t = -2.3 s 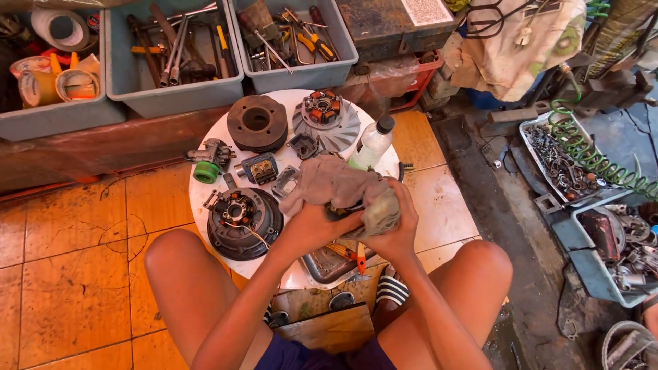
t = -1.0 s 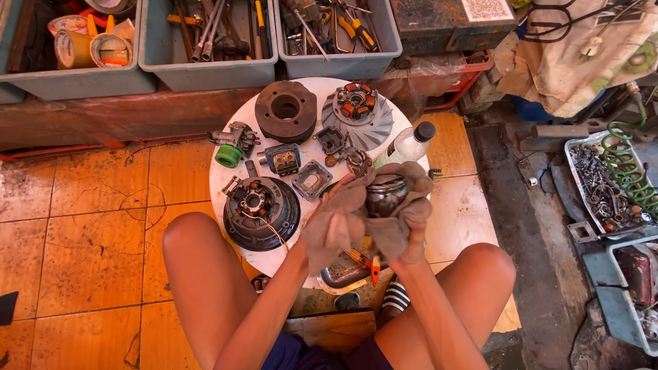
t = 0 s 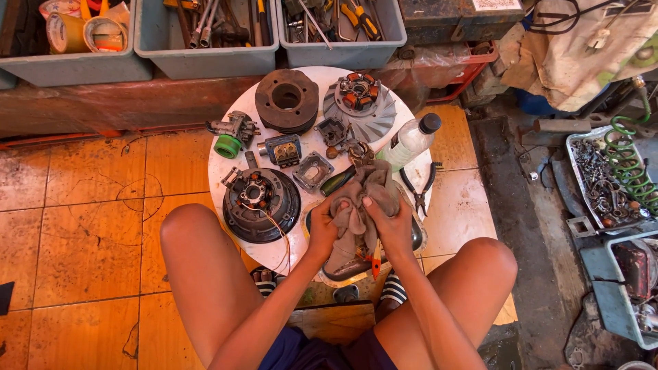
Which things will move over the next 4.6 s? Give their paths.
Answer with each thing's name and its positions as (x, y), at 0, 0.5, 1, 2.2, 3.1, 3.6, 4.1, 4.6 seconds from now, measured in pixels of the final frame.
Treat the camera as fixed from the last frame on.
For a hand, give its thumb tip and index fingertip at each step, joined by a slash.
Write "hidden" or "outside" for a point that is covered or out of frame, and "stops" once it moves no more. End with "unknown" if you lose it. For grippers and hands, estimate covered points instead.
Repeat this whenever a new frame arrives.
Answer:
brown-grey cloth rag: (362, 209) (362, 215) (361, 215) (359, 215) (370, 211) (356, 219) (348, 227) (350, 224)
left hand: (352, 198)/(355, 189) (355, 205)/(360, 197) (362, 207)/(359, 190) (357, 211)/(356, 194) (358, 210)/(358, 186) (343, 203)/(344, 196) (344, 177)/(356, 206) (347, 214)/(349, 181)
right hand: (367, 196)/(371, 185) (377, 194)/(372, 200) (384, 189)/(380, 211) (377, 203)/(371, 208) (391, 202)/(373, 204) (389, 206)/(388, 200) (348, 216)/(353, 198) (346, 234)/(360, 192)

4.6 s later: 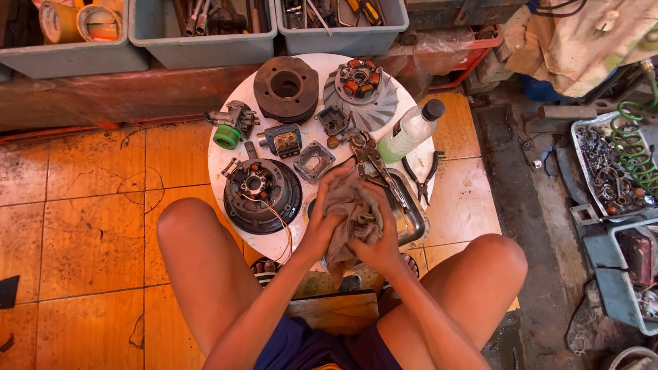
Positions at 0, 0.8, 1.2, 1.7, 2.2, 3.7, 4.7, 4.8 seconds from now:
brown-grey cloth rag: (353, 214) (366, 243) (366, 249) (366, 231) (395, 230) (356, 209) (361, 227) (358, 233)
metal engine piston: hidden hidden (367, 230) (367, 215) (404, 214) (357, 196) (380, 193) (365, 197)
left hand: (349, 203)/(351, 170) (344, 212)/(365, 197) (332, 217)/(337, 220) (337, 230)/(333, 217) (377, 194)/(368, 227) (344, 225)/(342, 205) (331, 198)/(342, 206) (351, 206)/(351, 205)
right hand: (348, 224)/(362, 181) (394, 219)/(426, 230) (369, 258)/(372, 264) (402, 207)/(397, 213) (430, 211)/(470, 220) (376, 196)/(399, 186) (389, 191)/(379, 182) (387, 191)/(379, 179)

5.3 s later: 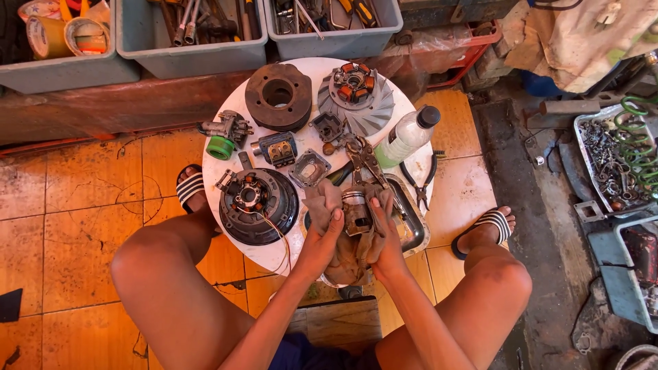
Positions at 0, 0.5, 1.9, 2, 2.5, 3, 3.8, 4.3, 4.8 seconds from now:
brown-grey cloth rag: (347, 242) (348, 245) (356, 241) (356, 240) (414, 218) (344, 181) (328, 196) (351, 202) (398, 157)
metal engine piston: (356, 211) (351, 215) (319, 201) (316, 198) (307, 196) (318, 198) (295, 190) (304, 173) (306, 181)
left hand: (340, 212)/(335, 194) (351, 205)/(325, 187) (289, 198)/(304, 174) (290, 194)/(308, 178) (279, 189)/(296, 165) (291, 192)/(309, 167) (298, 185)/(291, 154) (307, 163)/(302, 132) (278, 166)/(298, 144)
right hand: (374, 202)/(378, 191) (373, 194)/(355, 203) (382, 219)/(373, 203) (382, 220)/(372, 206) (455, 198)/(438, 179) (338, 214)/(324, 201) (330, 229)/(322, 211) (328, 194)/(331, 194) (418, 119)/(424, 107)

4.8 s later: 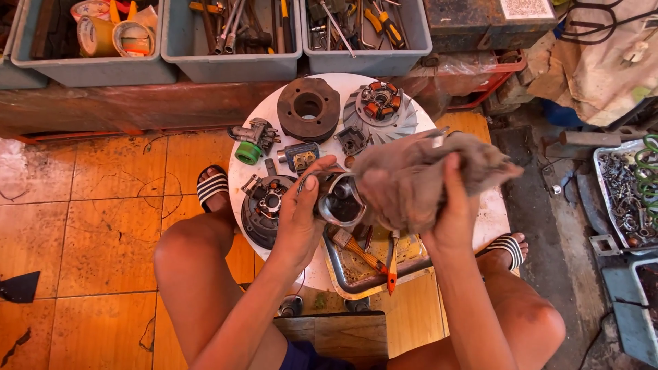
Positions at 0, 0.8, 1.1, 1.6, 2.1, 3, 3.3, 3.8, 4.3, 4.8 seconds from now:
brown-grey cloth rag: (427, 180) (370, 232) (410, 189) (401, 201) (356, 215) (365, 225) (342, 222) (349, 231) stops
metal engine piston: (338, 196) (331, 199) (328, 208) (323, 207) (329, 200) (331, 202) (330, 208) (333, 205) (328, 201) (328, 200)
left hand: (315, 180)/(333, 160) (332, 191)/(330, 161) (317, 197)/(327, 161) (314, 201)/(327, 163) (334, 195)/(331, 166) (337, 200)/(327, 165) (346, 211)/(328, 174) (341, 202)/(330, 171) (331, 189)/(328, 175) (328, 187)/(329, 174)
right hand: (451, 146)/(456, 134) (353, 225)/(348, 222) (419, 163)/(432, 151) (399, 247)/(383, 236) (356, 240)/(356, 231) (351, 240)/(343, 225) (339, 243)/(344, 228) (337, 236)/(355, 241) (353, 242)/(344, 216) (347, 232)/(341, 219)

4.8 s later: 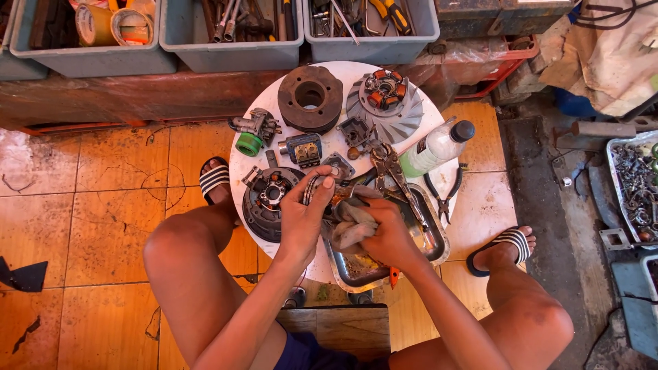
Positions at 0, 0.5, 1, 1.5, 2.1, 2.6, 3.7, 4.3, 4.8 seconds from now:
brown-grey cloth rag: (353, 221) (398, 182) (368, 202) (363, 200) (401, 150) (336, 209) (352, 202) (357, 198) (392, 178)
metal engine piston: (329, 193) (336, 200) (350, 223) (348, 218) (346, 214) hidden (336, 212) (340, 211) (334, 211)
left hand: (329, 180)/(330, 166) (315, 176)/(334, 179) (352, 195)/(357, 210) (346, 185)/(353, 208) (339, 180)/(346, 204) (333, 187)/(354, 204) (349, 201)/(351, 194) (345, 194)/(353, 193) (315, 178)/(343, 177)
right hand: (348, 225)/(342, 212) (425, 195)/(411, 190) (393, 220)/(362, 220) (375, 211)/(365, 210) (386, 219)/(389, 174) (357, 222)/(338, 173) (372, 218)/(365, 209) (392, 229)/(374, 213) (419, 179)/(412, 156)

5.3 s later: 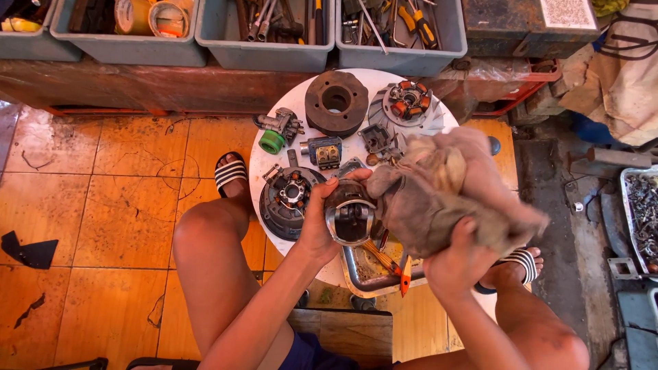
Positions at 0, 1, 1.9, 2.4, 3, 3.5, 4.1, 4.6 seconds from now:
brown-grey cloth rag: (447, 195) (406, 206) (357, 179) (359, 169) (360, 193) (369, 194) (368, 191) (371, 200)
metal engine piston: (352, 213) (367, 199) hidden hidden hidden hidden hidden hidden
left hand: (335, 181)/(370, 171) (330, 180)/(365, 188) (358, 179)/(353, 170) (361, 177)/(351, 175) (347, 175)/(345, 183) (345, 172)/(353, 185) (352, 179)/(360, 188) (353, 174)/(369, 184)
right hand: (470, 210)/(525, 200) (386, 206)/(401, 187) (355, 240)/(351, 215) (365, 231)/(362, 202) (363, 226)/(361, 207) (352, 220)/(358, 197) (351, 241)/(347, 218) (369, 219)/(366, 187)

